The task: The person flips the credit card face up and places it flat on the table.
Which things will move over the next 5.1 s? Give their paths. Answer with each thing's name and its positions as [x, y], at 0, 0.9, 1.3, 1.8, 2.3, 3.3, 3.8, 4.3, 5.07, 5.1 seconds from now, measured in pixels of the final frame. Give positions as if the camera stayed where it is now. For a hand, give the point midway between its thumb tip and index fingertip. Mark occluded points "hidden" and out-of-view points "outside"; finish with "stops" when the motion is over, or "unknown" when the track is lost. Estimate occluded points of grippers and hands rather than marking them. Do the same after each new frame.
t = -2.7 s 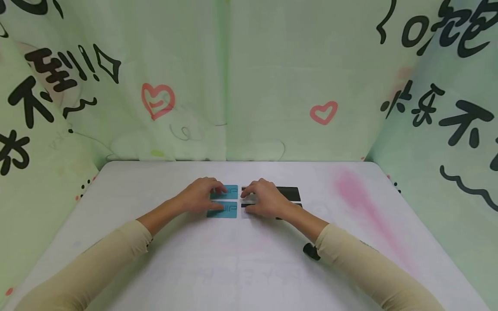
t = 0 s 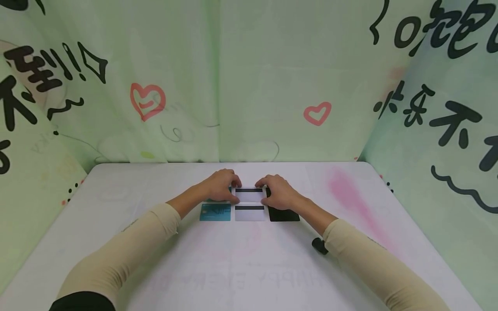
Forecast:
silver card with magnetic stripe: [249, 195] [249, 195] [250, 194] [249, 191] [250, 187] [257, 186] stops
right hand: [266, 193] [265, 193] [265, 193] [266, 189] [267, 182] [269, 178] [270, 175] [269, 176] [266, 179] [266, 180]

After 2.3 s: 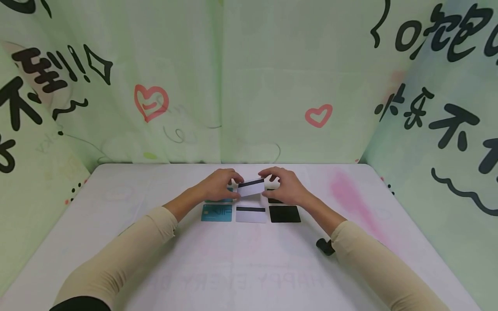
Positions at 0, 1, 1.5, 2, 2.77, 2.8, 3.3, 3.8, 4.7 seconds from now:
silver card with magnetic stripe: [251, 187] [259, 187] [263, 186] [263, 186] [262, 186] [261, 187] [261, 187] [259, 187] [258, 184]

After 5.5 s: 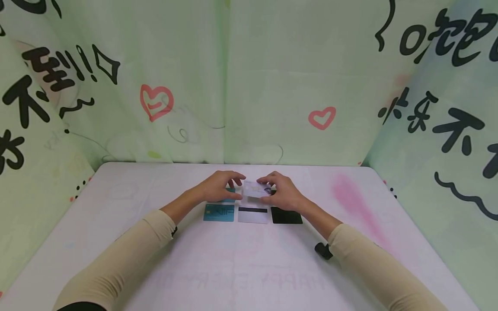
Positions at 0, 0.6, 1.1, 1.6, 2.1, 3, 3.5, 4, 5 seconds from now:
left hand: [251, 187] [253, 191] [252, 191] [251, 194] [251, 195] [251, 195] [250, 196] [251, 206] [252, 214]
right hand: [265, 190] [263, 191] [265, 191] [266, 194] [266, 197] [266, 197] [268, 195] [268, 206] [269, 215]

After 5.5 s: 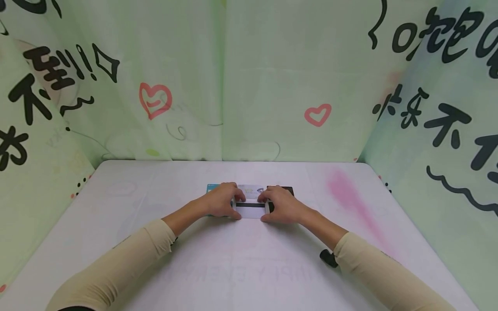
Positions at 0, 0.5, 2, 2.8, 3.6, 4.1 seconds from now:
silver card with magnetic stripe: [251, 210] [250, 210] [253, 203] [262, 201] stops
right hand: [266, 209] [266, 210] [268, 199] [273, 193] [273, 191] [270, 195]

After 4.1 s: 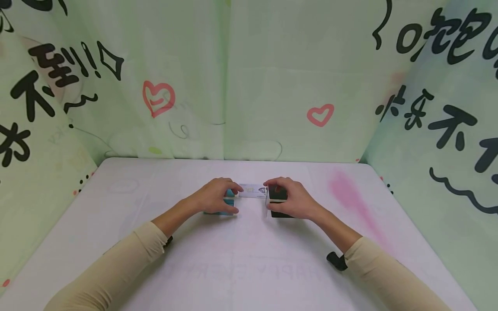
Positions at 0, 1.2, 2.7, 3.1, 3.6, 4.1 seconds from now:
silver card with magnetic stripe: [267, 200] [265, 200] [254, 201] [252, 204] stops
right hand: [272, 194] [270, 201] [264, 202] [268, 204] stops

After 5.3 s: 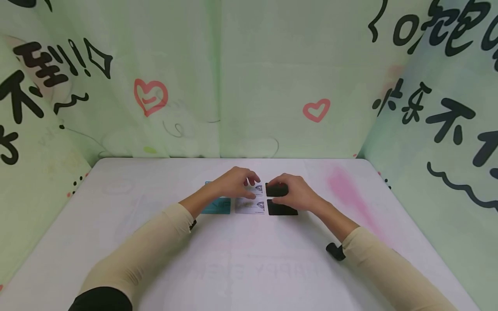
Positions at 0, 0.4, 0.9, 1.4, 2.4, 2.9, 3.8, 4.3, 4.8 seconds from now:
black card: [278, 189] [278, 189] [278, 189] [281, 189] [280, 188] [280, 188] [280, 183] [285, 182] [289, 179]
left hand: [264, 189] [271, 183] [276, 185] [277, 187] [276, 187] [276, 187] [278, 184] stops
right hand: [277, 192] [287, 186] [295, 187] [297, 189] [296, 187] [296, 188] [296, 181] [298, 177] [299, 174]

